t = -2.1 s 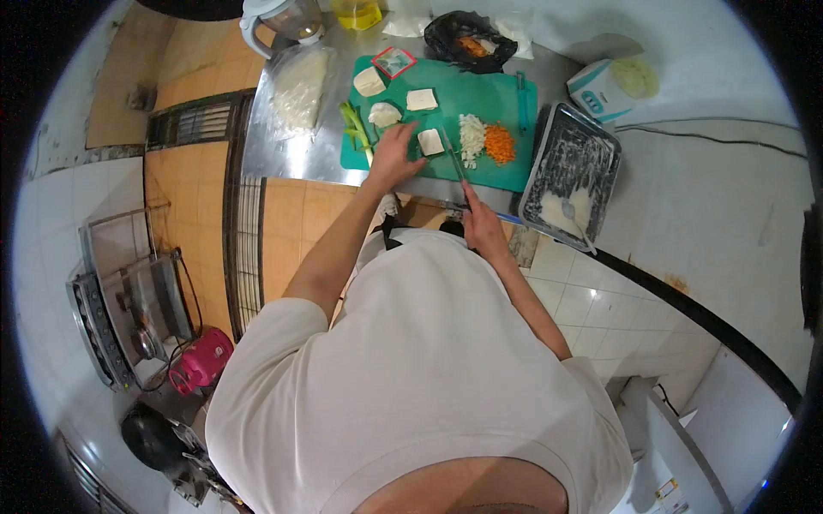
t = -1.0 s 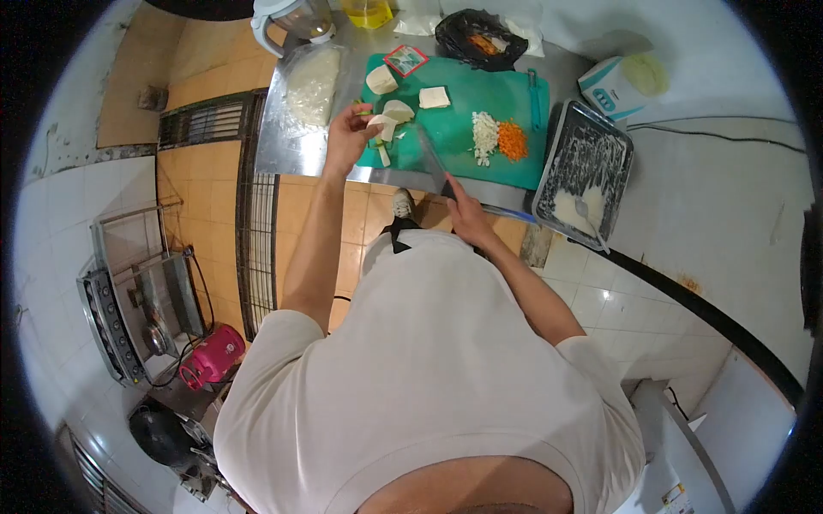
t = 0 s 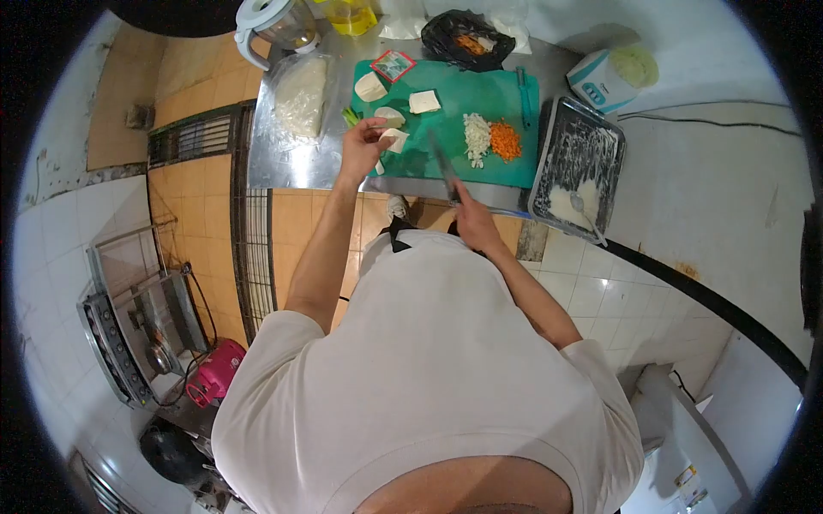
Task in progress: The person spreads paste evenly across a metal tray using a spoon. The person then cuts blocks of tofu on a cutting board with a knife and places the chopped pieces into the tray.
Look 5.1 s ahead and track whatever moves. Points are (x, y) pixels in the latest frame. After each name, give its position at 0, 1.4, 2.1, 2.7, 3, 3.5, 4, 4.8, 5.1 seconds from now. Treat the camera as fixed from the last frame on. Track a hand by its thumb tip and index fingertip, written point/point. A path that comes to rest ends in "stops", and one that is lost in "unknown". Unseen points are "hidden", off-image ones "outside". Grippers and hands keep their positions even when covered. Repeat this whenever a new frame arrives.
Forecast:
kitchen knife with black handle: (445, 167) (486, 173) (454, 165) (453, 162) (456, 167) (447, 165) (454, 170) (444, 167) (443, 165)
white tofu slice: (395, 140) (424, 135) (435, 140) stops
left hand: (393, 139)/(385, 122) (425, 152)/(418, 133) (432, 158)/(432, 139) (430, 157)/(431, 139) (429, 159)/(429, 141) (429, 158)/(428, 142) stops
right hand: (459, 207)/(459, 178) (486, 206)/(493, 173) (468, 208)/(468, 176) (465, 199)/(464, 167) (470, 210)/(470, 177) (463, 205)/(459, 173) (469, 211)/(468, 177) (461, 209)/(458, 179) (459, 200)/(457, 168)

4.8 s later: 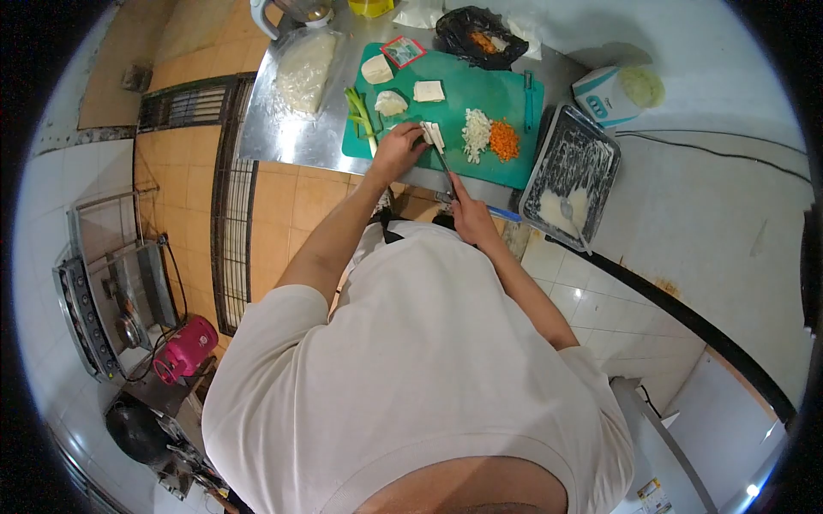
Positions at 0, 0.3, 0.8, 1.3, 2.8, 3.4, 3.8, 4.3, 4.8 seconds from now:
kitchen knife with black handle: (441, 158) (441, 155) (457, 158) (459, 131) (470, 149) (452, 147) (456, 153) (449, 151) (467, 144)
left hand: (425, 145)/(424, 132) (425, 146)/(422, 133) (431, 147)/(419, 124) (438, 153)/(432, 129) (438, 145)/(428, 119) (436, 146)/(428, 124) (434, 150)/(424, 127) (430, 149)/(422, 129) (444, 142)/(438, 120)
right hand: (453, 202)/(454, 171) (452, 192)/(454, 160) (461, 196)/(465, 163) (465, 171)/(471, 143) (483, 190)/(482, 158) (471, 183)/(465, 154) (474, 189)/(470, 158) (468, 184)/(462, 156) (479, 183)/(479, 153)

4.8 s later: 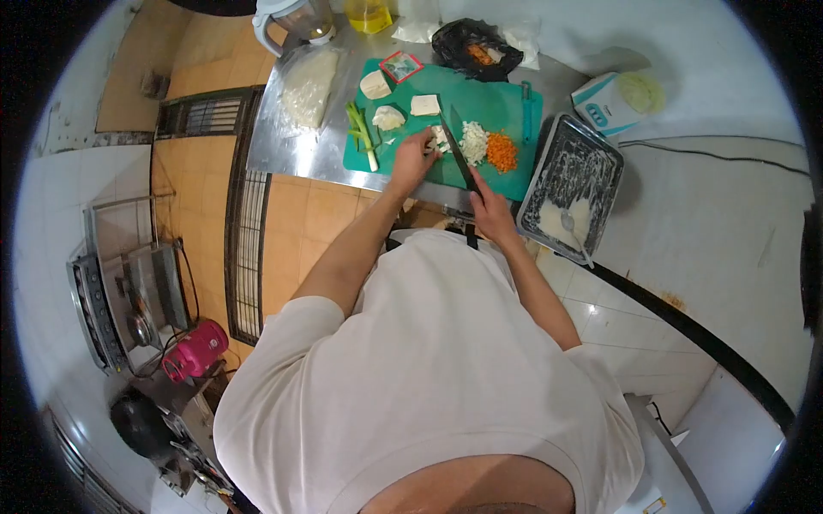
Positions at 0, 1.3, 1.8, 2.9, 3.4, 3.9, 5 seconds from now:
kitchen knife with black handle: (460, 157) (523, 177) (518, 178) (554, 196) (597, 217) (603, 211) (500, 148)
white tofu slice: (438, 140) (436, 136) (442, 138) (492, 122) (576, 165) (579, 170) (581, 178)
left hand: (440, 155)/(434, 133) (434, 136)/(437, 124) (449, 157)/(458, 135) (501, 118)/(503, 115) (586, 161)/(584, 163) (586, 169)/(588, 165) (439, 160)/(444, 144)
right hand: (473, 195)/(473, 166) (515, 215)/(528, 191) (511, 216)/(524, 190) (542, 225)/(558, 203) (580, 244)/(597, 228) (590, 236)/(606, 220) (500, 193)/(511, 163)

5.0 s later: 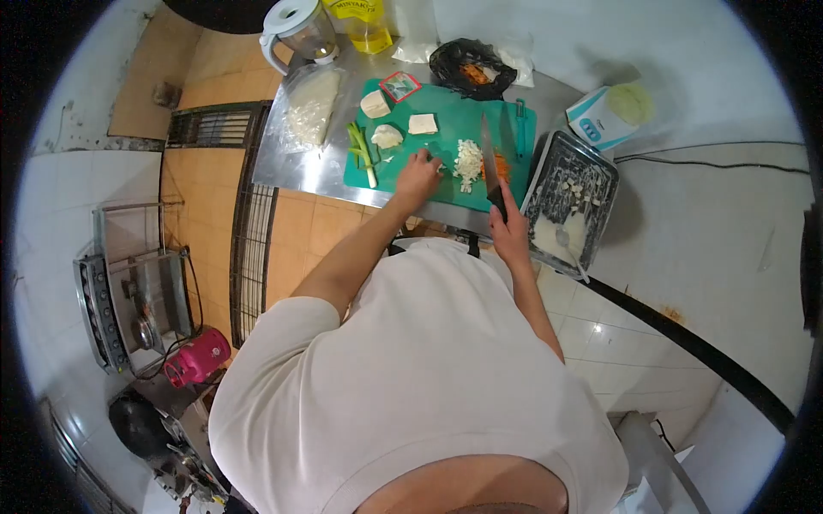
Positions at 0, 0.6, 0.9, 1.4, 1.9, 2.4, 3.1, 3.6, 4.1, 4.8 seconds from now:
kitchen knife with black handle: (491, 164) (484, 172) (504, 177) (577, 227) (597, 247) (548, 190) (472, 154) (435, 176) (458, 180) (439, 188)
white tofu slice: (422, 123) (422, 123) (422, 123) (422, 123) (422, 123) (422, 123) (420, 119) (386, 141) (383, 166) (396, 166)
left hand: (435, 177)/(440, 162) (420, 179)/(425, 173) (447, 168)/(449, 161) (566, 187)/(565, 184) (583, 201)/(584, 198) (464, 147)/(470, 126) (420, 131)/(417, 112) (384, 137)/(382, 135) (379, 162)/(377, 158) (395, 159)/(394, 157)
right hand: (491, 209)/(502, 179) (484, 213)/(494, 184) (498, 219)/(512, 191) (558, 257)/(576, 241) (578, 273)/(596, 259) (541, 226)/(557, 202) (473, 195)/(486, 168) (449, 211)/(453, 186) (456, 214)/(467, 190) (448, 224)/(454, 196)

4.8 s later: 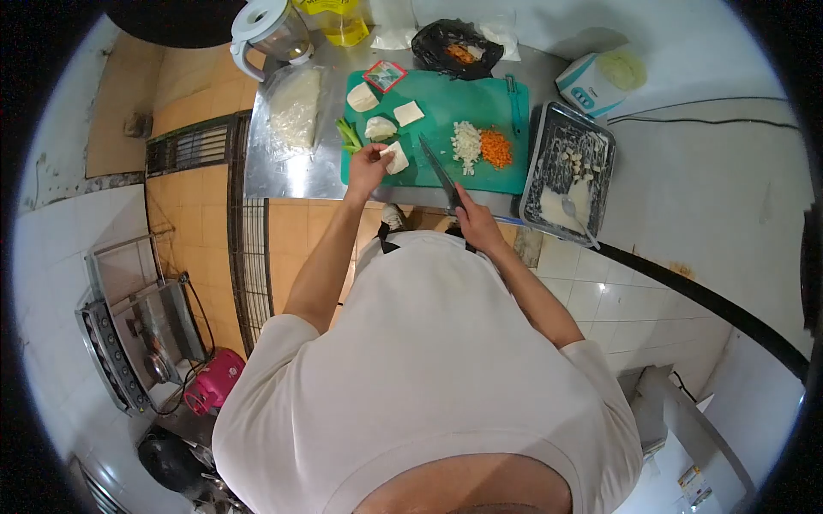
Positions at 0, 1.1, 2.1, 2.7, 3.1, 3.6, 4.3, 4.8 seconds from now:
white tofu slice: (395, 158) (430, 147) (429, 146) (427, 147) (427, 149) (423, 148) (431, 151) (432, 149)
left hand: (392, 151)/(391, 149) (429, 164)/(424, 141) (423, 163)/(421, 146) (423, 163)/(422, 147) (421, 163)/(419, 149) (419, 163)/(418, 152) (419, 153)/(438, 142) (430, 162)/(418, 144)
right hand: (457, 210)/(459, 181) (455, 214)/(455, 182) (457, 211)/(457, 179) (452, 215)/(449, 183) (455, 214)/(456, 182) (448, 215)/(445, 182) (471, 232)/(466, 202) (469, 220)/(470, 187)

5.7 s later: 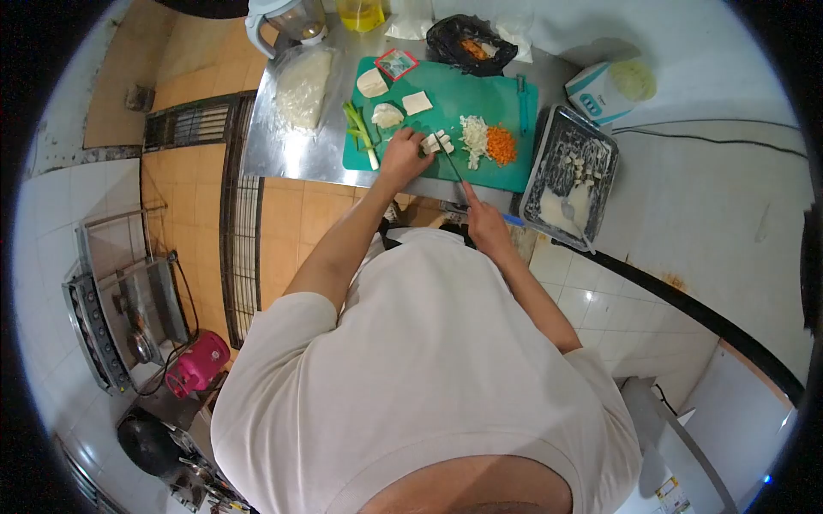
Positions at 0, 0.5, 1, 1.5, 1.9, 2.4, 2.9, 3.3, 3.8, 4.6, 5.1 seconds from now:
kitchen knife with black handle: (454, 167) (443, 165) (465, 167) (466, 164) (461, 165) (455, 170) (487, 161) (559, 179) (608, 203) (596, 183) (510, 155)
white tofu slice: (436, 143) (436, 142) (436, 142) (439, 141) (439, 141) (436, 140) (465, 126) (543, 134) (598, 169) (582, 170) (582, 170)
left hand: (431, 155)/(424, 139) (426, 157)/(420, 143) (435, 154)/(422, 125) (444, 157)/(436, 127) (446, 156)/(436, 127) (444, 155)/(438, 129) (474, 141)/(470, 113) (558, 154)/(560, 129) (612, 184)/(617, 163) (515, 134)/(512, 120) (419, 117)/(413, 89)
right hand: (471, 211)/(467, 181) (460, 206)/(456, 177) (478, 205)/(479, 178) (475, 198)/(478, 173) (475, 197)/(474, 172) (473, 195)/(466, 170) (500, 193)/(496, 167) (563, 210)/(565, 186) (605, 232)/(611, 211) (594, 212)/(602, 193) (522, 193)/(527, 167)

